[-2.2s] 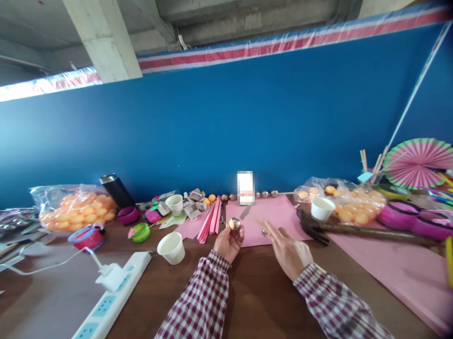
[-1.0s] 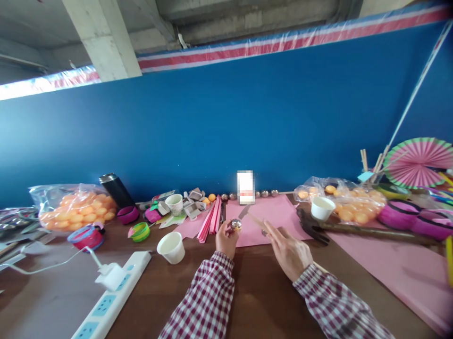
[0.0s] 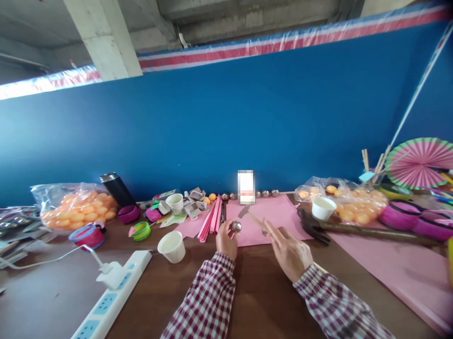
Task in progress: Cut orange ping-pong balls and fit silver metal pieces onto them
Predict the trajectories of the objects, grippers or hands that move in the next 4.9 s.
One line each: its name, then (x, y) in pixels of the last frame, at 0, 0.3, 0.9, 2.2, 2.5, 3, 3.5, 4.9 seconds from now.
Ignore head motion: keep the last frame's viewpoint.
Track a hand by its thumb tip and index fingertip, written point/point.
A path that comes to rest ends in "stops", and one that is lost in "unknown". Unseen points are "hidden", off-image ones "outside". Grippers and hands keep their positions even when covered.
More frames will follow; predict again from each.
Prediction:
orange ping-pong ball covered in silver tacks: (236, 227) (237, 228) (239, 228) (237, 228) (239, 228) (238, 228) (245, 229) (255, 235)
small hammer with light wooden handle: (280, 237) (281, 238) (283, 238) (300, 236) stops
left hand: (239, 233)/(236, 220) (239, 234)/(237, 221) (241, 234)/(235, 219) (243, 230)/(237, 222) (245, 231)/(238, 222) (245, 232)/(239, 223) (248, 231)/(243, 222) (261, 240)/(256, 228)
right hand: (271, 237)/(265, 220) (272, 236)/(265, 220) (275, 233)/(270, 218) (293, 228)/(284, 220) (292, 228)/(283, 223) (276, 232)/(276, 231) (276, 232)/(276, 235) (261, 238)/(260, 242)

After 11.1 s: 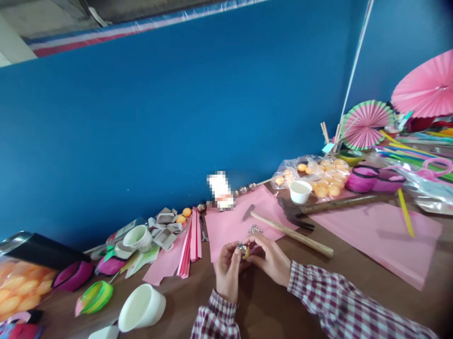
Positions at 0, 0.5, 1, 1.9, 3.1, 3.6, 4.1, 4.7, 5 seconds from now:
left hand: (237, 251)/(238, 245) (231, 247)/(231, 239) (232, 248)/(234, 237) (234, 249)/(236, 237) stops
right hand: (250, 257)/(244, 245) (263, 232)/(257, 224) unknown

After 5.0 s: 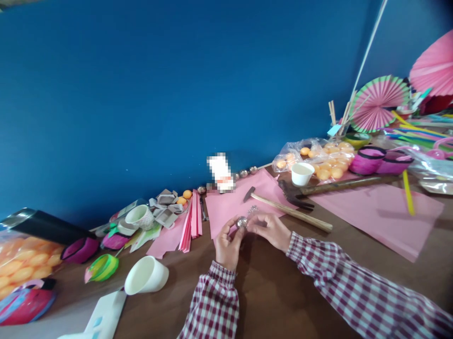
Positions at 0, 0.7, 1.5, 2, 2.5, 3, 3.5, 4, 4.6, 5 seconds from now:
orange ping-pong ball covered in silver tacks: (242, 222) (242, 223) (242, 223) (242, 223) (242, 224) (243, 224) (243, 224) (242, 224) (239, 226) (228, 224)
left hand: (243, 228)/(238, 215) (244, 229)/(238, 216) (243, 229)/(239, 216) (243, 229)/(239, 217) (244, 230)/(240, 217) (244, 230)/(240, 217) (245, 230)/(241, 217) (245, 229)/(240, 217) (237, 226)/(235, 217) (235, 228)/(225, 216)
right hand: (248, 227)/(248, 229) (248, 227)/(249, 230) (248, 228)/(249, 231) (248, 229)/(250, 232) (248, 228)/(250, 232) (248, 229)/(250, 230) (247, 229)/(243, 220) (247, 226)/(244, 220) (255, 221)/(251, 214) (279, 206)/(269, 202)

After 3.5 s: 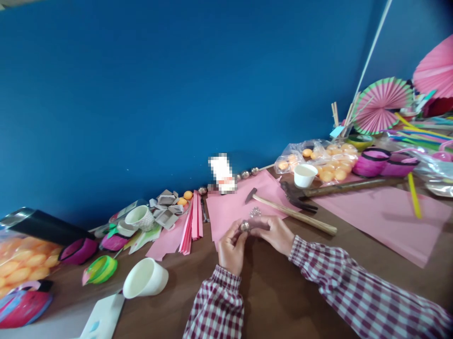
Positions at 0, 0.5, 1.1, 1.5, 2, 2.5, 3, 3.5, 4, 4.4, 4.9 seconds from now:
orange ping-pong ball covered in silver tacks: (245, 226) (244, 226) (241, 228) (230, 226) (223, 226) stops
small hammer with light wooden handle: (292, 214) (292, 214) (292, 214) (293, 214) (276, 230) (277, 230) (275, 236) (274, 229) (277, 229) (277, 230) (292, 224)
left hand: (247, 232)/(243, 219) (248, 232)/(242, 219) (239, 228)/(237, 219) (236, 230)/(226, 217) (230, 229)/(220, 218) (228, 229)/(221, 219) (227, 228)/(220, 219) (228, 227)/(219, 217) (228, 227)/(223, 217) (230, 227)/(220, 217) (232, 229)/(221, 216)
right hand: (250, 231)/(245, 222) (250, 229)/(246, 222) (258, 223)/(253, 216) (281, 208)/(272, 204) (261, 223)/(255, 216) (262, 227)/(251, 211) (260, 230)/(249, 216) (263, 225)/(253, 210) (265, 225)/(254, 208) (264, 225)/(253, 210) (269, 217)/(258, 203)

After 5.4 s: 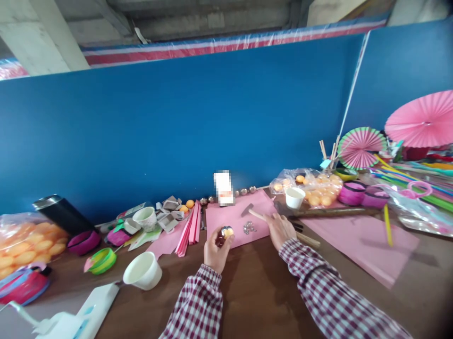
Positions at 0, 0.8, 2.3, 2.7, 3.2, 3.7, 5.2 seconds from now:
orange ping-pong ball covered in silver tacks: (227, 233) (234, 236) (232, 236) (231, 236) (234, 237) stops
left hand: (232, 237)/(226, 226) (239, 241)/(234, 229) (237, 241)/(231, 228) (236, 241)/(231, 228) (238, 242)/(234, 229) stops
right hand: (271, 220)/(262, 215) (256, 226)/(255, 228) (245, 235)/(245, 239) (241, 240)/(240, 241) (240, 241)/(241, 242) (239, 241)/(239, 245) (238, 243)/(239, 235)

